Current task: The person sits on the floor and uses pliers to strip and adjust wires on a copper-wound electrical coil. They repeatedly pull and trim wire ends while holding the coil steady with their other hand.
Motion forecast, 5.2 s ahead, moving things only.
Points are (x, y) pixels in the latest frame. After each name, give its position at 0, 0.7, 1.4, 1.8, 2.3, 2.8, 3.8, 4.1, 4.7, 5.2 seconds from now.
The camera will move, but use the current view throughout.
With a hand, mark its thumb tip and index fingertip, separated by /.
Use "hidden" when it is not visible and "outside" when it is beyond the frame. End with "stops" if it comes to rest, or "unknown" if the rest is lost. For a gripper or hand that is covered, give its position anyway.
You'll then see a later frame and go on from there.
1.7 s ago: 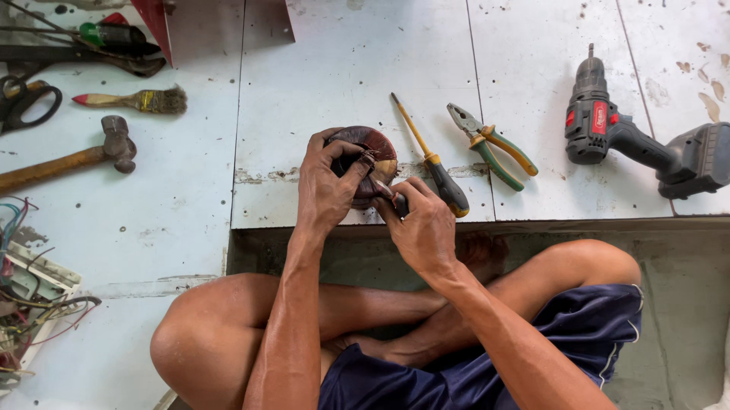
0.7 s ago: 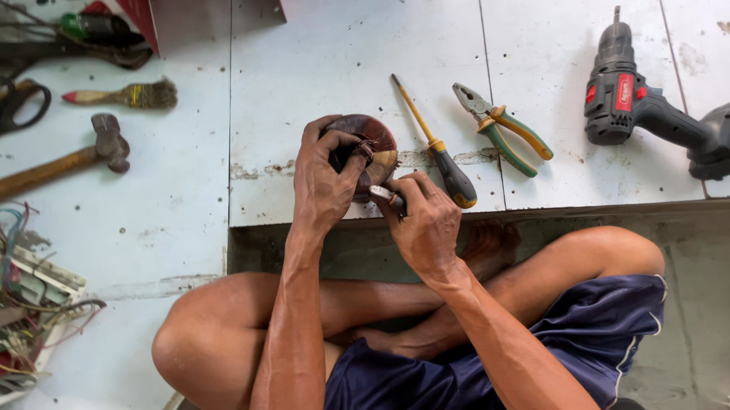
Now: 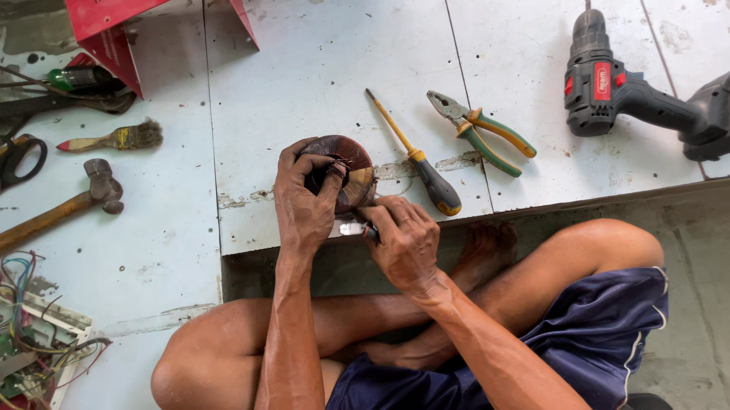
small black-handled wire cutters: (365, 230) (378, 255) (387, 208) (385, 208) (385, 201) (382, 207) (388, 207) (383, 208) (396, 217) (365, 214)
right hand: (352, 221)/(365, 215) (382, 247)/(382, 237) (413, 198)/(398, 195) (408, 204)/(397, 197) (403, 191)/(396, 199) (398, 199)/(387, 196) (386, 200)/(399, 195) (387, 204)/(405, 208) (396, 223)/(407, 218) (351, 220)/(362, 213)

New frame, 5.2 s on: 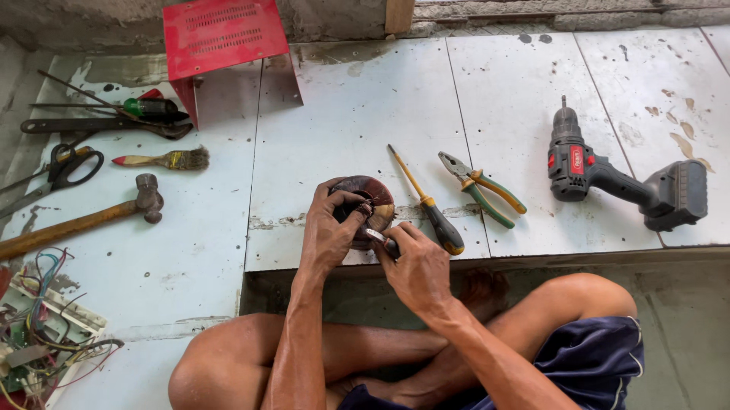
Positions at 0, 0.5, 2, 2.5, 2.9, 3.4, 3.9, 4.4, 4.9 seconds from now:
small black-handled wire cutters: (386, 241) (373, 203) (415, 253) (404, 242) (399, 243) (398, 238) (396, 236) (398, 241) (395, 243)
right hand: (373, 245)/(382, 240) (369, 212)/(375, 208) (423, 252)/(412, 236) (419, 234)/(411, 226) (399, 248)/(404, 241) (392, 242)/(404, 246) (395, 243)/(406, 251) (414, 234)/(402, 228) (415, 238)/(411, 238)

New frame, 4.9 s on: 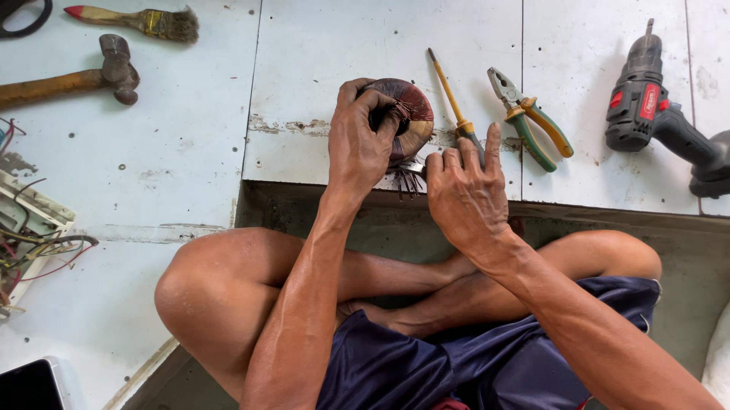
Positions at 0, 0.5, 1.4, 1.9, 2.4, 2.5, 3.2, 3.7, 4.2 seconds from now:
small black-handled wire cutters: (422, 171) (424, 176) (416, 174) (435, 171) (426, 171) (425, 171) (418, 178) (415, 169) (416, 117)
left hand: (394, 113)/(396, 110) (395, 114)/(395, 112) (392, 115)/(396, 110) (393, 118)/(397, 113) (395, 114)/(397, 110) (394, 114)/(396, 110) (394, 116)/(397, 111) (399, 122)/(405, 115) (403, 127)/(401, 111)
right hand: (446, 168)/(441, 168) (440, 163)/(441, 173) (399, 167)/(412, 169) (451, 171)/(445, 154) (444, 168)/(436, 153) (444, 167)/(436, 155) (418, 186)/(427, 181) (403, 164)/(411, 164) (417, 121)/(421, 116)

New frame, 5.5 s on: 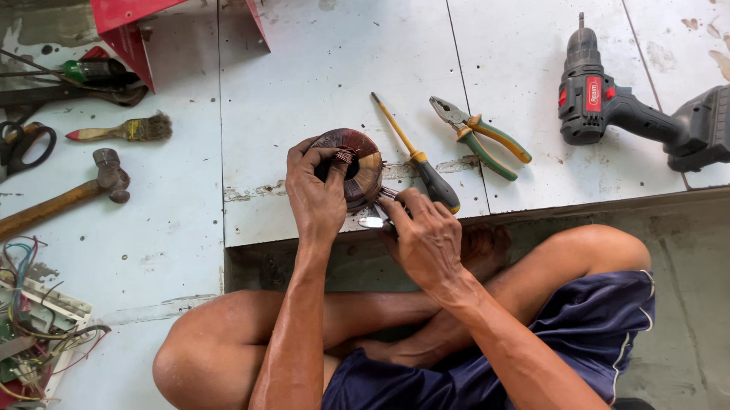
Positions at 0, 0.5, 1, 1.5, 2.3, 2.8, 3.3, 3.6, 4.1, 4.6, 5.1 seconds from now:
small black-handled wire cutters: (384, 224) (363, 252) (412, 145) (419, 178) (396, 200) (392, 194) (402, 198) (421, 166) (402, 198) (396, 200) (396, 193)
yellow and black screwdriver: (417, 157) (417, 157) (417, 157) (417, 157) (417, 157) (417, 157) (417, 157) (441, 135) stops
small brown scrap: hidden hidden (393, 129) (352, 104) stops
right hand: (375, 221)/(384, 202) (357, 242)/(369, 243) (401, 152)/(408, 147) (433, 182)/(430, 182) (416, 189)/(394, 182) (400, 198)/(415, 203) (412, 205)/(402, 185) (430, 178)/(427, 153) (410, 205)/(398, 182) (401, 209)/(396, 200) (401, 201)/(412, 209)

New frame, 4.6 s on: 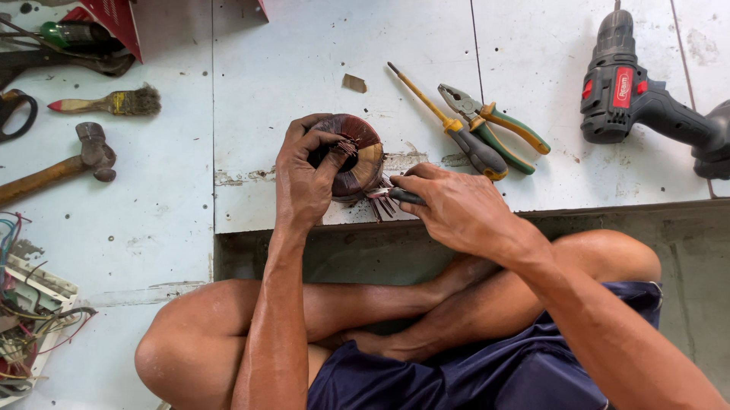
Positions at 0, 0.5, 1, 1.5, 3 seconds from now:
right hand: (401, 204)/(396, 193) (402, 195)/(413, 204) (400, 190)/(408, 198) (402, 192)/(381, 176) (405, 185)/(416, 177)

